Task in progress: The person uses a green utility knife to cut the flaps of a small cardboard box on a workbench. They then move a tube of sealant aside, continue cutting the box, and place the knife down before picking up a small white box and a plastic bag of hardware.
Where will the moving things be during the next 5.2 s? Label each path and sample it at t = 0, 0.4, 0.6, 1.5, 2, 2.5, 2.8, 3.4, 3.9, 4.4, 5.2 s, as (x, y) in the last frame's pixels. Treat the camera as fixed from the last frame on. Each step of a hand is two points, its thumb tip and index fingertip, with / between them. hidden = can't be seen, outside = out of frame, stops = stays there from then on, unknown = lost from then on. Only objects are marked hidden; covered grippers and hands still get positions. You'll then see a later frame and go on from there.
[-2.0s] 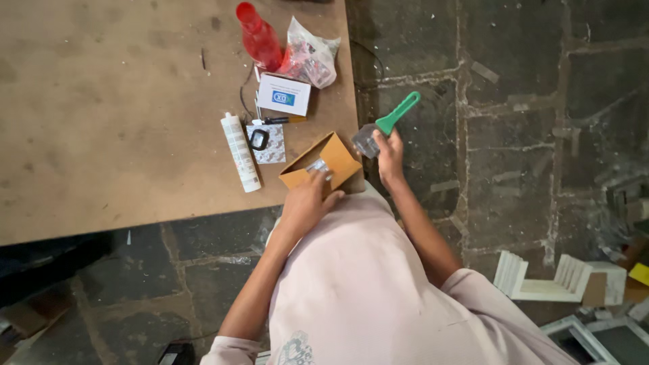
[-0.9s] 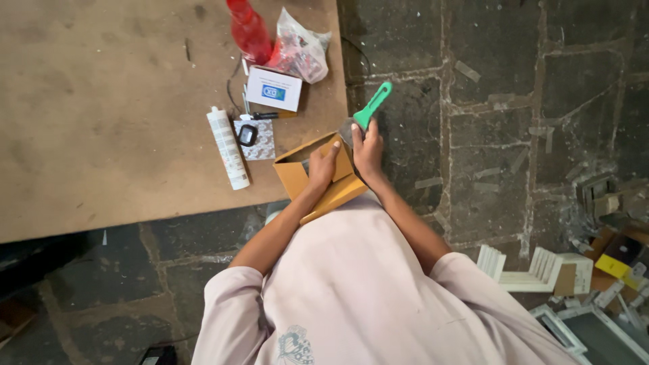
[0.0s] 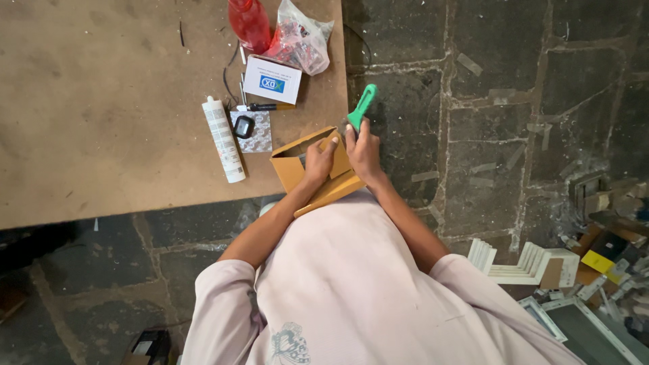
green-handled scraper knife: (357, 115) (357, 114) (356, 113) (365, 129) (367, 133) (366, 135) (365, 138) (367, 145) (367, 147) (363, 146) (370, 125)
right hand: (348, 127)/(352, 119) (348, 127)/(353, 121) (347, 127)/(352, 118) (350, 135)/(358, 125) (354, 146)/(364, 135) (353, 147)/(363, 135) (355, 150)/(363, 139) (356, 156)/(364, 144) (359, 162)/(364, 152) (357, 167)/(368, 153) (357, 135)/(365, 122)

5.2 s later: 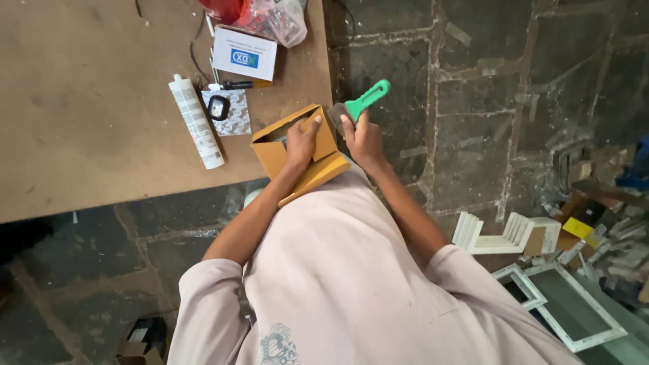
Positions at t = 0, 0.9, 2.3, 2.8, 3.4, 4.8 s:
green-handled scraper knife: (357, 105) (340, 102) (351, 100) (337, 94) (335, 110) (356, 103)
small yellow-brown cardboard box: (297, 148) (297, 150) (299, 148) (297, 151) (298, 150) (311, 147)
left hand: (319, 117)/(319, 119) (314, 116)/(314, 119) (316, 120)/(318, 117) (318, 124)/(309, 122) (320, 121)/(313, 121) (274, 135)/(276, 128)
right hand: (343, 117)/(352, 102) (328, 116)/(339, 106) (338, 113)/(349, 100) (332, 114)/(343, 98) (333, 132)/(343, 122) (343, 112)/(344, 107)

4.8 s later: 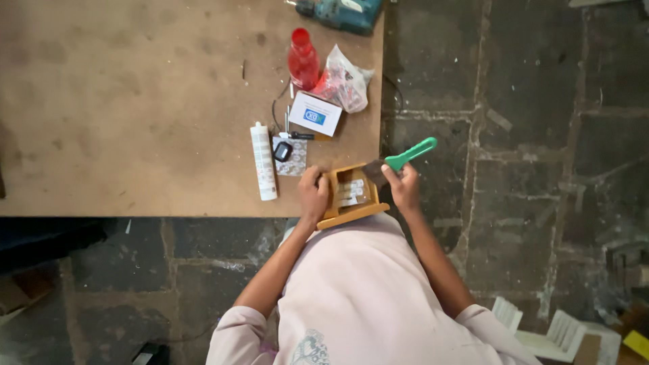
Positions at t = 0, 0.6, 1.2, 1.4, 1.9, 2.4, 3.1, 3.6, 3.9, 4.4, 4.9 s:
green-handled scraper knife: (396, 161) (386, 149) (385, 142) (414, 143) (390, 203) (385, 204) (387, 200) (380, 192) (382, 189) (373, 194) (377, 194)
small yellow-brown cardboard box: (351, 193) (362, 195) (374, 189) (387, 183) (365, 195) (356, 199) (325, 200) (315, 215) (311, 193) stops
yellow-brown cardboard flap: hidden hidden hidden hidden hidden hidden hidden (298, 210) (246, 231) (239, 204) (267, 232)
thin white stick: hidden hidden hidden hidden hidden hidden (21, 236) (21, 236) (242, 186) (250, 160) (296, 92)
short white stick: (292, 90) (292, 90) (292, 90) (292, 90) (292, 90) (292, 90) (292, 90) (292, 90) (292, 90) (292, 90) (261, 109)
left hand: (323, 176)/(326, 171) (338, 188)/(321, 189) (342, 200)/(331, 173) (350, 187)/(345, 154) (331, 169)/(347, 143) (338, 202)/(313, 178) (339, 180)/(335, 180) (333, 189)/(329, 186) (245, 187)/(240, 187) (253, 166)/(250, 169) (304, 93)/(298, 96)
right hand: (384, 167)/(386, 163) (375, 159)/(375, 144) (382, 154)/(387, 147) (404, 151)/(412, 146) (382, 203)/(388, 210) (375, 212)/(377, 208) (377, 208)/(381, 210) (370, 201)/(375, 200) (372, 200)/(374, 199) (366, 202)/(367, 204) (369, 203)/(368, 202)

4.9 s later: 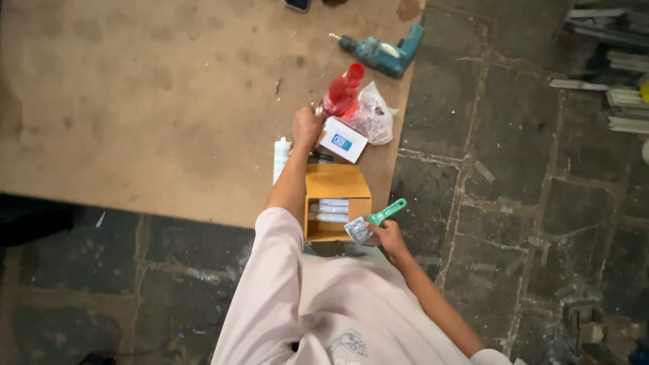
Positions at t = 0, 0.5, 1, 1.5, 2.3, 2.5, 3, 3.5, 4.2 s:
green-handled scraper knife: (375, 218) (366, 217) (359, 208) (387, 219) (390, 224) (392, 237) (363, 226) (355, 225) (363, 228)
white and yellow sealant tube: (281, 162) (281, 162) (281, 162) (281, 162) (124, 183) (106, 173) (130, 161) (162, 166) (115, 119)
yellow-brown cardboard flap: (259, 241) (283, 274) (306, 307) (314, 299) (133, 214) (121, 207) (169, 201) (191, 218) (121, 159)
thin white stick: (317, 109) (305, 105) (343, 284) (351, 288) (128, 191) (134, 183) (189, 174) (207, 185) (111, 128)
short white stick: (318, 111) (305, 108) hidden hidden hidden hidden (173, 182) (194, 194) hidden
left hand: (322, 113)/(315, 115) (311, 104)/(303, 105) (342, 295)/(333, 297) (346, 296)/(344, 297) (113, 180)/(124, 182) (112, 166)/(122, 170) (176, 167)/(180, 169) (198, 175)/(204, 180) (86, 118)/(97, 119)
right hand: (367, 226)/(365, 225) (357, 219)/(357, 216) (352, 217)/(350, 212) (380, 223)/(377, 221) (381, 232)/(383, 231) (380, 238)/(382, 239) (350, 231)/(354, 233) (344, 226)/(346, 229) (351, 227)/(353, 231)

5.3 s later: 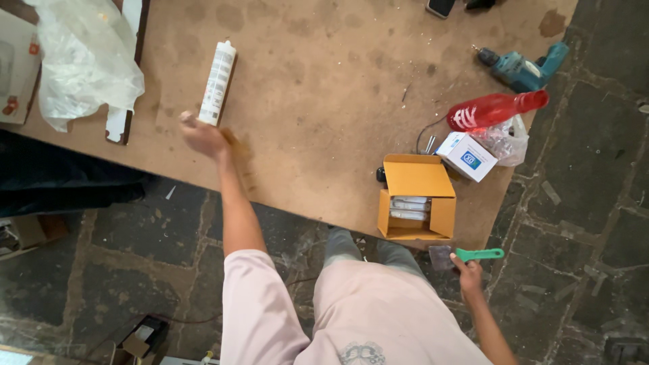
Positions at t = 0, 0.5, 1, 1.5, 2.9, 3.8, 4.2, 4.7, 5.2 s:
green-handled scraper knife: (463, 255) (489, 275) (498, 277) (487, 287) outside (527, 314) (515, 284) (488, 231) (486, 218)
white and yellow sealant tube: (217, 84) (212, 73) (203, 87) (236, 71) hidden hidden (230, 86) stops
yellow-brown cardboard flap: (233, 142) (213, 110) (229, 133) (220, 136) (450, 287) (415, 291) (414, 267) (425, 233) (423, 238)
thin white stick: (189, 120) (184, 74) (211, 98) (211, 102) hidden hidden hidden hidden hidden
left hand: (184, 114)/(198, 118) (167, 62)/(183, 71) (196, 81)/(205, 84) (202, 92)/(212, 97) (454, 257)/(459, 266) (436, 274)/(429, 283) (430, 240)/(420, 245) (447, 207)/(437, 217) (440, 211)/(436, 219)
right hand: (450, 250)/(451, 252) (475, 267)/(475, 268) (482, 269)/(479, 272) (475, 278)/(475, 281) outside (524, 310)/(521, 308) (512, 283)/(507, 282) (471, 230)/(470, 241) (475, 220)/(472, 220)

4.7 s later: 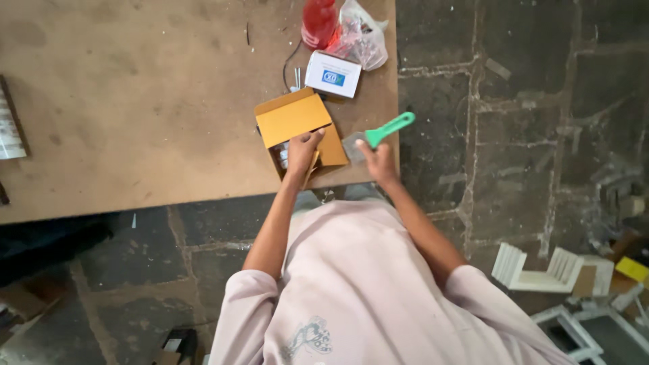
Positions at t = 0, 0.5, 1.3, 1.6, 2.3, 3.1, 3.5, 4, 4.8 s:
green-handled scraper knife: (376, 135) (354, 125) (356, 128) (356, 128) (359, 134) (364, 146) (368, 156) (369, 162) (353, 125)
yellow-brown cardboard flap: (312, 166) (316, 172) (327, 164) (327, 164) (329, 164) (330, 165) (330, 164) (327, 160) (318, 166)
left hand: (320, 132)/(319, 145) (319, 138)/(322, 147) (330, 136)/(325, 151) (330, 136)/(326, 150) (329, 132)/(327, 144) (330, 132)/(325, 146) (330, 131)/(325, 145) (327, 129)/(324, 141) (326, 134)/(332, 140)
right hand: (359, 142)/(366, 152) (342, 133)/(346, 133) (342, 134)/(347, 136) (343, 134)/(349, 136) (344, 136)/(351, 138) (349, 146)/(356, 148) (352, 153)/(360, 155) (357, 164)/(365, 163) (337, 132)/(345, 136)

